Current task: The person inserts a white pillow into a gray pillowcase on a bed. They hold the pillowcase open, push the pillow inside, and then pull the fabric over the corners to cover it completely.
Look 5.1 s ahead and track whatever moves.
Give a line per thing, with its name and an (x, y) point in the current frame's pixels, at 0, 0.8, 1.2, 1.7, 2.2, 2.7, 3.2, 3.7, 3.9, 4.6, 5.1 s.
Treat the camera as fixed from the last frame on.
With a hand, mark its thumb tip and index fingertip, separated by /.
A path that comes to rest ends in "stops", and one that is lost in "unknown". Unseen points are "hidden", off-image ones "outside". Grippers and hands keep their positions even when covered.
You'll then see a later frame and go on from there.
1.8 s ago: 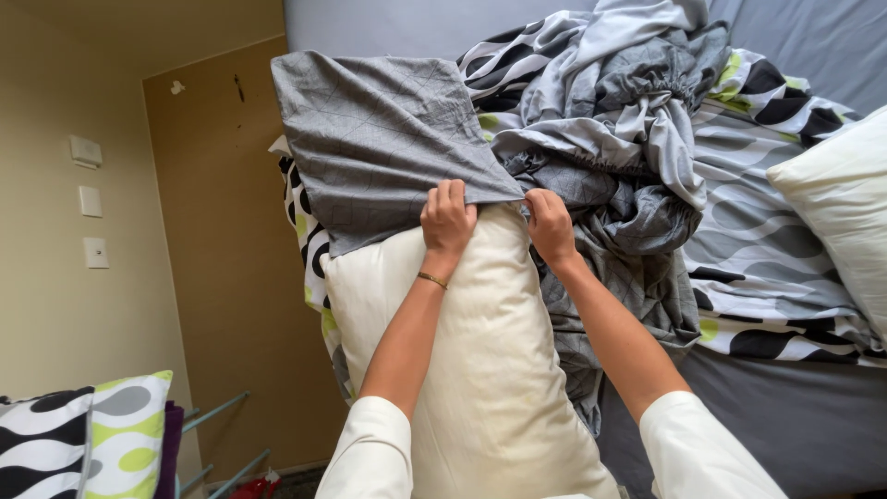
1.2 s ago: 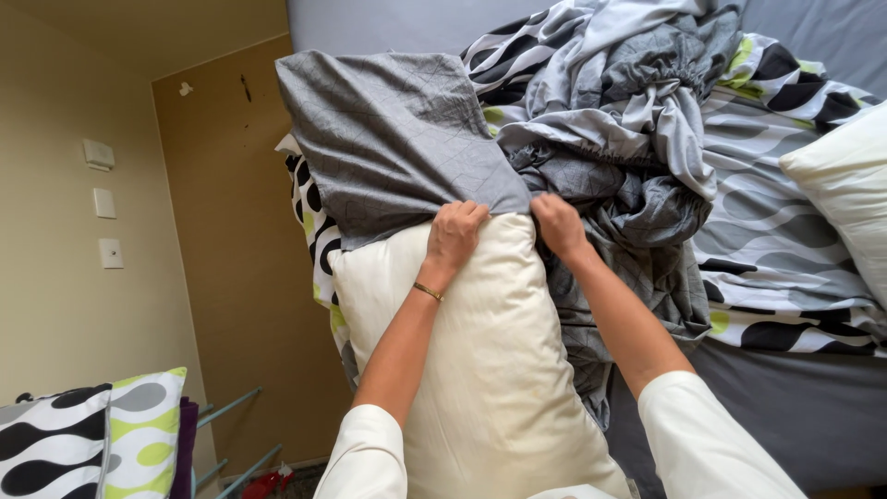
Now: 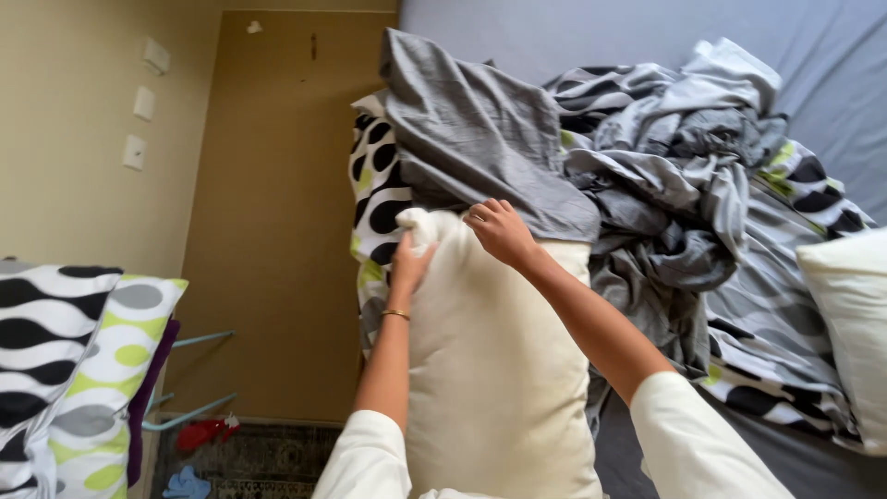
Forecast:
white pillow: (492, 360) (507, 347) (501, 353) (504, 358) (492, 348) (500, 346) (498, 358) (488, 357) (487, 343) (480, 348) (492, 368)
gray pillowcase: (478, 146) (482, 142) (474, 144) (476, 156) (468, 147) (481, 139) (471, 157) (469, 162) (465, 147) (457, 157) (471, 186)
left hand: (437, 243)/(419, 236) (446, 261)/(435, 245) (454, 248)/(443, 237) (424, 248)/(415, 227) (393, 231)/(393, 225) (408, 238)/(409, 231) (427, 276)/(428, 268) (390, 291)/(391, 283) (386, 256)/(387, 255) (388, 248)/(396, 246) (408, 295)/(424, 294)
right hand: (474, 224)/(471, 225) (447, 214)/(450, 213) (414, 209)/(419, 209) (425, 245)/(426, 245) (437, 245)/(438, 244) (445, 260)/(450, 255) (461, 252)/(467, 253) (506, 255)/(506, 253) (543, 228)/(552, 213) (562, 256)/(551, 256) (580, 248)/(577, 237)

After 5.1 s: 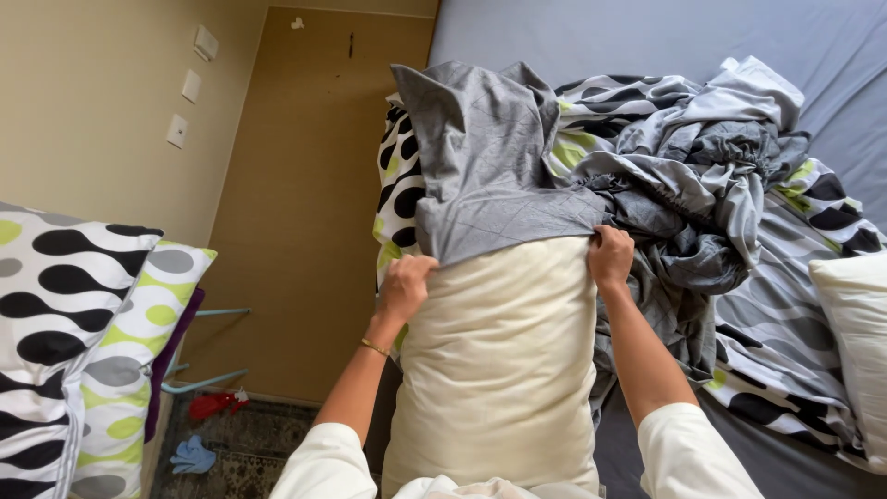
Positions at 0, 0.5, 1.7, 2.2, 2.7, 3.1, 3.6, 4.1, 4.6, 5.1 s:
gray pillowcase: (492, 169) (497, 161) (516, 159) (504, 179) (503, 160) (500, 158) (491, 165) (486, 159) (502, 170) (492, 172)
left hand: (425, 267)/(439, 267) (401, 245)/(407, 249) (491, 229)/(493, 232) (479, 271)/(481, 272) (426, 227)/(427, 210) (423, 229)/(426, 220) (407, 262)/(418, 260) (417, 256)/(418, 249) (458, 257)/(465, 258) (448, 240)/(452, 238)
right hand: (593, 240)/(591, 228) (576, 256)/(570, 252) (607, 272)/(598, 271) (582, 291)/(578, 283) (591, 304)/(589, 297) (510, 250)/(510, 241) (493, 270)/(490, 267) (582, 241)/(577, 232) (591, 284)/(583, 273) (581, 296)/(571, 291)

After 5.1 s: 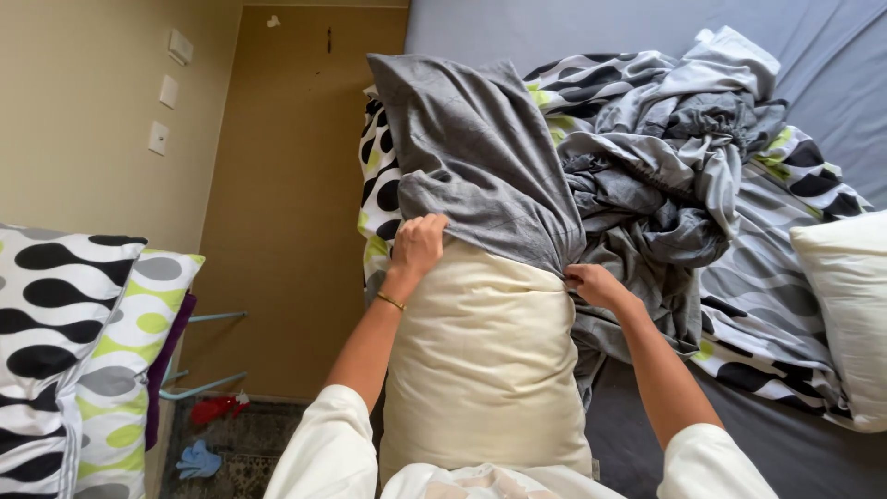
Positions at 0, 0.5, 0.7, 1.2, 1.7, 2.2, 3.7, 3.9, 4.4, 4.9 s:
white pillow: (485, 340) (490, 343) (498, 343) (495, 338) (491, 333) (487, 326) (497, 339) (498, 351) (493, 341) (502, 346)
gray pillowcase: (478, 164) (485, 160) (497, 159) (487, 159) (488, 158) (485, 151) (497, 163) (487, 159) (492, 122) (502, 147)
left hand: (438, 234)/(443, 232) (503, 248)/(504, 243) (524, 251)/(523, 254) (528, 270)/(526, 268) (533, 266)/(533, 259) (567, 252)/(564, 251) (444, 283)/(428, 296) (453, 295)/(442, 299) (584, 314)/(561, 314) (515, 302)/(499, 290)
right hand: (575, 283)/(565, 280) (566, 261)/(561, 255) (586, 248)/(586, 239) (573, 243)/(581, 222) (582, 237)/(587, 222) (586, 227)/(586, 213) (511, 276)/(532, 242) (515, 275)/(537, 237) (551, 280)/(561, 258) (582, 293)/(605, 289)

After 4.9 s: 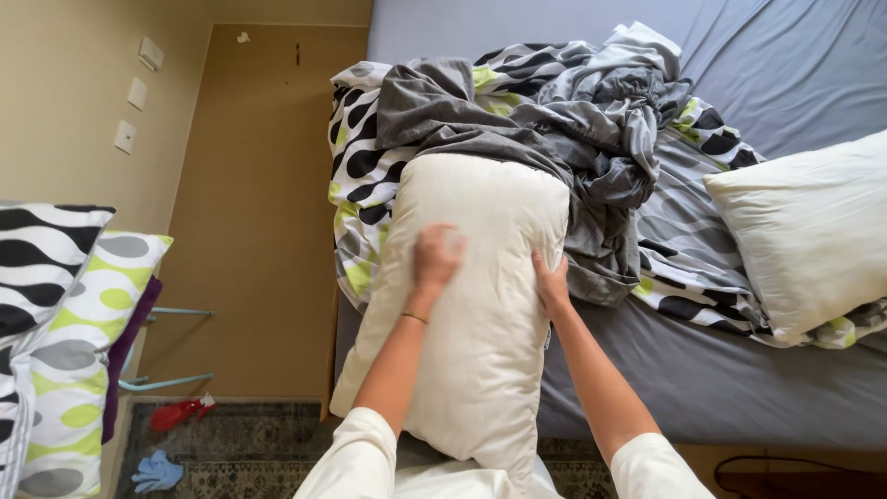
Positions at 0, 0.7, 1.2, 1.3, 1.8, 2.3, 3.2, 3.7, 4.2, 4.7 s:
white pillow: (464, 298) (467, 307) (469, 292) (463, 287) (469, 282) (476, 283) (478, 303) (471, 298) (473, 293) (478, 292)
gray pillowcase: (450, 118) (436, 131) (441, 133) (436, 130) (440, 128) (448, 133) (451, 154) (450, 149) stops
left hand: (470, 245)/(456, 238) (409, 295)/(404, 314) (400, 200)/(401, 198) (403, 191)/(403, 191) (403, 184)/(402, 184) (416, 197)/(414, 201) (444, 216)/(443, 219) (467, 194)/(465, 197) (440, 207)/(432, 199) (434, 243)/(418, 235)
right hand: (532, 245)/(554, 246) (522, 267)/(536, 264) (522, 206)/(521, 203) (512, 195)/(512, 192) (503, 176)/(506, 178) (540, 181)/(534, 178) (547, 210)/(543, 203) (528, 237)/(528, 241) (519, 241)/(528, 242) (445, 218)/(448, 196)

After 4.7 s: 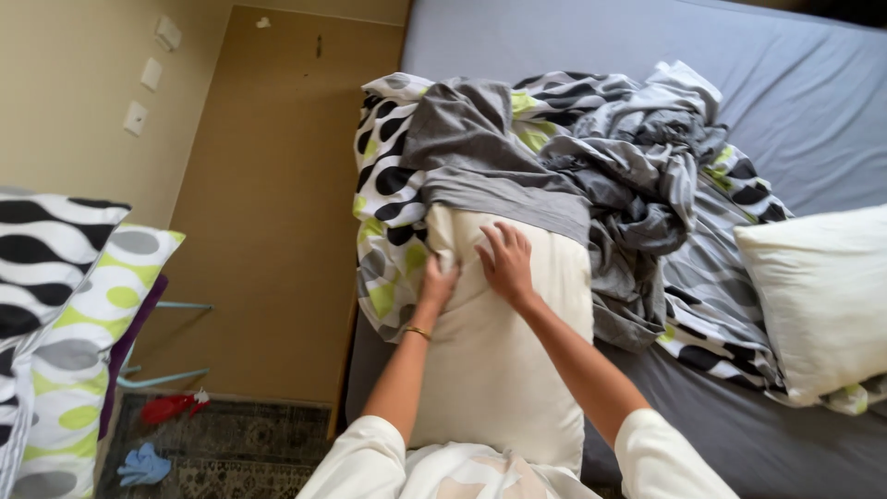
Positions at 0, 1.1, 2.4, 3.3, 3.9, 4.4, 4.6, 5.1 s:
white pillow: (502, 322) (495, 322) (503, 328) (488, 326) (487, 327) (499, 335) (496, 335) (498, 346)
gray pillowcase: (485, 159) (479, 168) (482, 177) (479, 171) (484, 182) (494, 190) (500, 192) (490, 211)
left hand: (460, 264)/(443, 252) (429, 249)/(421, 241) (433, 260)/(435, 259) (433, 230)/(437, 232) (434, 234)/(436, 237) (446, 260)/(447, 263) (445, 254)/(448, 257) (445, 285)/(448, 286)
right hand: (479, 245)/(485, 223) (460, 245)/(458, 240) (572, 246)/(565, 235) (545, 246)/(544, 240) (527, 270)/(521, 270) (545, 278)/(535, 273) (545, 283)/(536, 282) (534, 291)/(527, 292)

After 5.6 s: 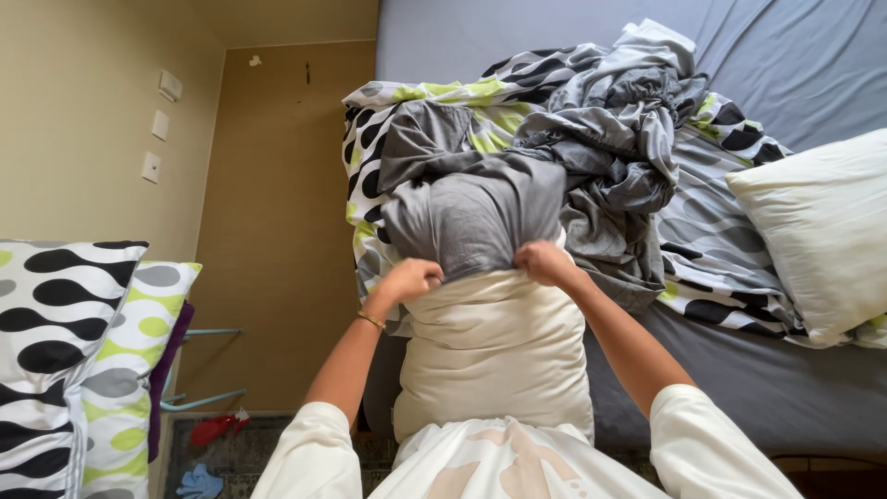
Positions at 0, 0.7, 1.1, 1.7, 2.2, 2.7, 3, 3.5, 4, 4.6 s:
white pillow: (492, 316) (481, 309) (478, 305) (474, 317) (479, 304) (512, 317) (483, 336) (483, 332) (476, 304) (483, 320)
gray pillowcase: (467, 194) (448, 183) (449, 174) (461, 186) (460, 175) (485, 133) (454, 159) (454, 152) (451, 145) (461, 175)
left hand: (434, 280)/(438, 280) (413, 262)/(415, 262) (460, 228)/(459, 220) (459, 231)/(460, 233) (462, 259)/(468, 259) (461, 237)/(466, 225) (434, 261)/(436, 256) (425, 210)/(420, 198) (428, 194)/(428, 189) (455, 248)/(459, 246)
right hand: (520, 260)/(517, 266) (518, 236)/(522, 222) (528, 216)/(532, 205) (533, 275)/(528, 273) (533, 270)/(537, 272) (515, 228)/(519, 225) (457, 295)/(464, 292) (464, 281)/(469, 280) (474, 183)/(472, 177) (497, 204)/(492, 203)

